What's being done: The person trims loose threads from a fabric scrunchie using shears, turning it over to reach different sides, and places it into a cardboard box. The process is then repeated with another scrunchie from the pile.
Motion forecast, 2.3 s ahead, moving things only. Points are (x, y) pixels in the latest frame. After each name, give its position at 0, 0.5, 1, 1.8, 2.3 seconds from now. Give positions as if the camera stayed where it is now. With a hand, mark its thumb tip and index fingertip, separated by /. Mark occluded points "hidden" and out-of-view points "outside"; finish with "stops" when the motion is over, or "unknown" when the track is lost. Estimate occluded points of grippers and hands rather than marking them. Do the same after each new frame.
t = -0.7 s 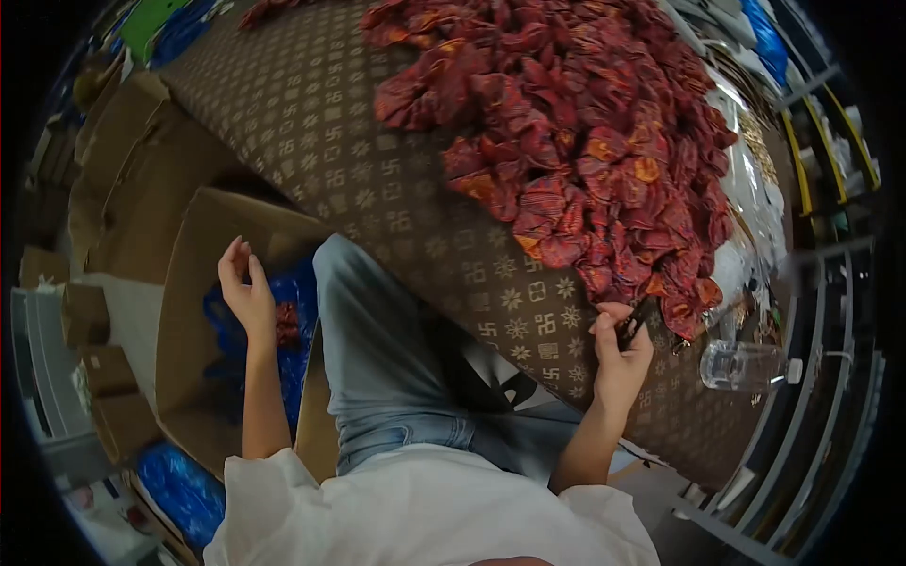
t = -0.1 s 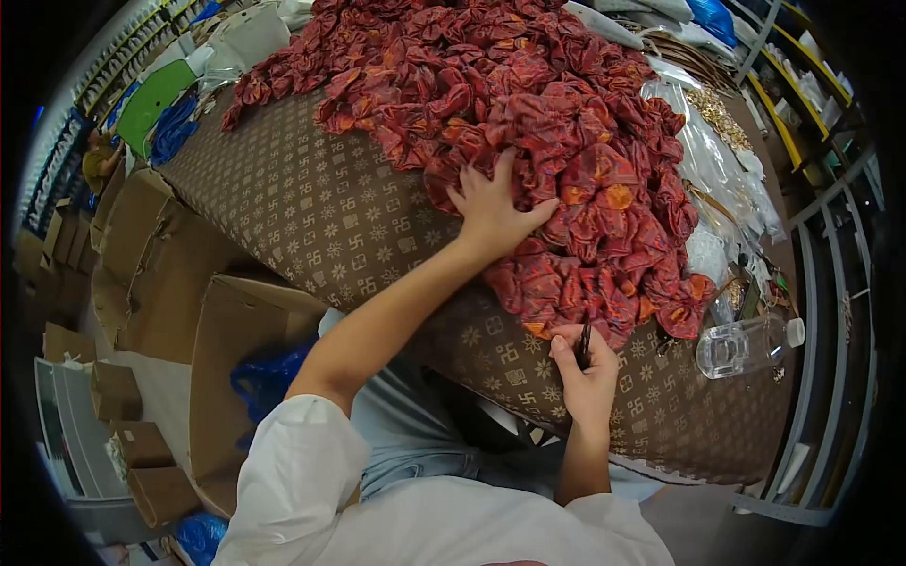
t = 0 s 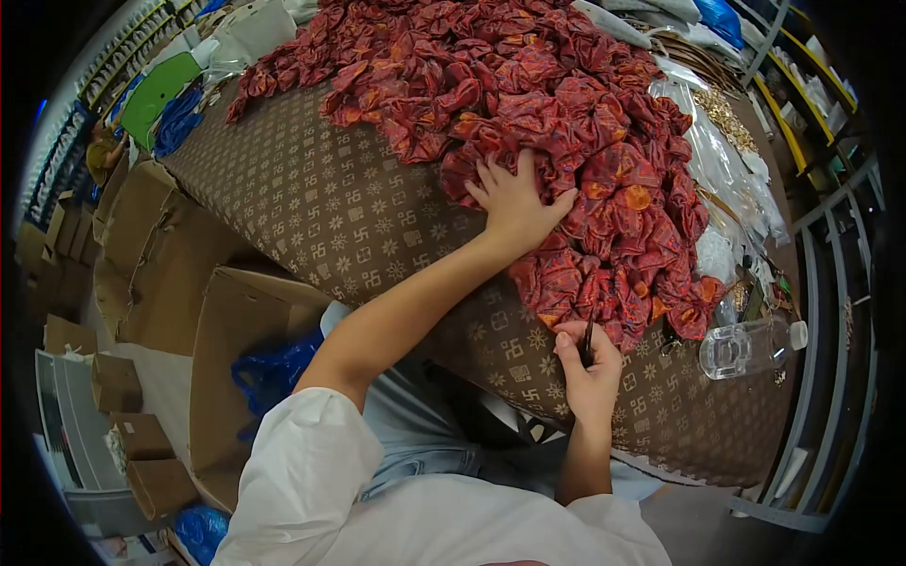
black thread shears: (586, 342) (581, 338) (558, 343) (508, 275) (646, 283)
red patterned fabric scrunchie: (478, 167) (420, 142) (411, 130) (377, 135) (533, 287)
left hand: (569, 199)/(518, 149) (451, 173)/(438, 133) (472, 131)/(470, 112) (349, 151)/(339, 145) (503, 271)/(523, 263)
right hand: (562, 335)/(560, 333) (566, 330)/(554, 320) (527, 347)/(503, 334) (499, 266)/(476, 261) (610, 287)/(608, 260)

